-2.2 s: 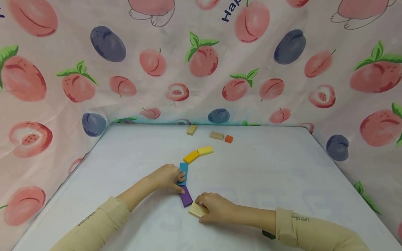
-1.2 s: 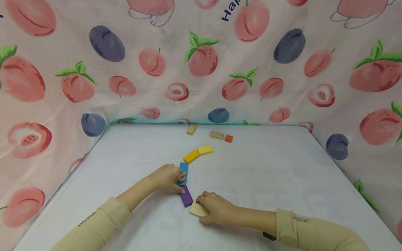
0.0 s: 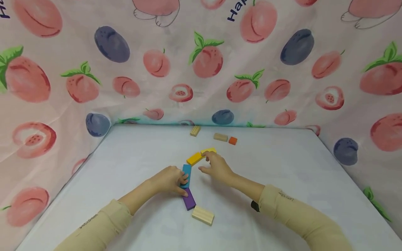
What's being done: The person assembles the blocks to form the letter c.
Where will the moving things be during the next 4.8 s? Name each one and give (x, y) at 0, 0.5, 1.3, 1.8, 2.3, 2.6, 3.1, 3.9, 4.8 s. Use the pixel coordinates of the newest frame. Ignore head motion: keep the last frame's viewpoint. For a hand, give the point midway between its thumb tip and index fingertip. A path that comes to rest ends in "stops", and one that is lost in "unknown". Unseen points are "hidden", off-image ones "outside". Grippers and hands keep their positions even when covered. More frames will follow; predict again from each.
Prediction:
striped wooden block: (195, 130) (195, 130) (195, 130) (193, 132) (194, 129) (195, 129) (196, 130) (198, 133) (203, 142)
right hand: (201, 162) (198, 148) (193, 133) (193, 131) (190, 133) (191, 137) (193, 134) (201, 132) (204, 143)

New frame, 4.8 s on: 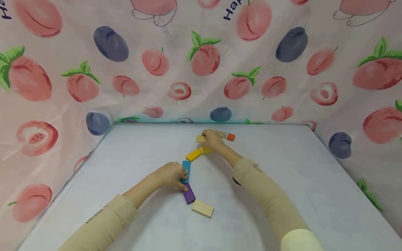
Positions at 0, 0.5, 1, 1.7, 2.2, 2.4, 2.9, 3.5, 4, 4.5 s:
striped wooden block: (202, 139) (206, 145) (208, 152) (219, 162) (222, 173) (224, 178) (225, 190) (226, 200) (226, 205) (224, 209)
left hand: (188, 185) (188, 185) (188, 186) (184, 187) (186, 187) (186, 187) (188, 185) (190, 184) (203, 210) (205, 216)
right hand: (203, 140) (207, 145) (211, 153) (220, 162) (224, 174) (225, 178) (226, 191) (227, 200) (227, 207) (225, 210)

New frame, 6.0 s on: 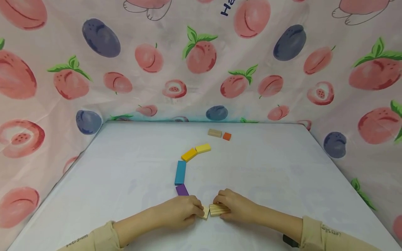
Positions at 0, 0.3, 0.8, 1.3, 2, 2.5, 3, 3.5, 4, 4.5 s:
left hand: (201, 216) (202, 215) (197, 198) (187, 172) (187, 162) stops
right hand: (218, 210) (218, 211) (218, 203) (222, 176) (224, 151) (220, 138) (217, 134) (213, 132) (215, 134) (218, 129)

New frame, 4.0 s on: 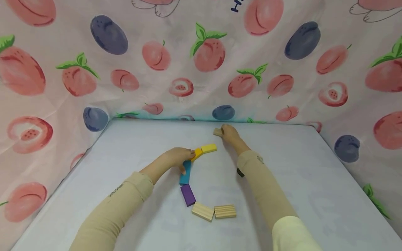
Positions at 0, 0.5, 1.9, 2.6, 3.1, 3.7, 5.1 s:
tan wooden block: (219, 132) (221, 130) (226, 142) (224, 147) stops
right hand: (221, 133) (224, 129) (229, 142) (226, 148) (226, 148) (225, 148) (236, 134)

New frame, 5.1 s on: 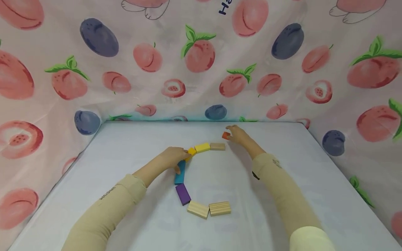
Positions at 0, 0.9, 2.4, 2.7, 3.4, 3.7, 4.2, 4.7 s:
left hand: (187, 165) (185, 163) (221, 208) (219, 215) (200, 213) (203, 218) (204, 218) unknown
right hand: (228, 133) (223, 134) (229, 136) (230, 137) (228, 171) (220, 206) (221, 212) (221, 211)

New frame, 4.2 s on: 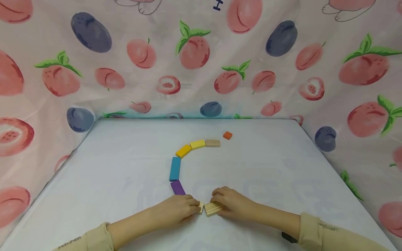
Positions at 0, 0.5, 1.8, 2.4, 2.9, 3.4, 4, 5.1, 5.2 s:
right hand: (216, 208) (216, 207) (229, 164) (233, 133) (230, 133) (230, 137) (232, 137) (236, 139) (236, 140)

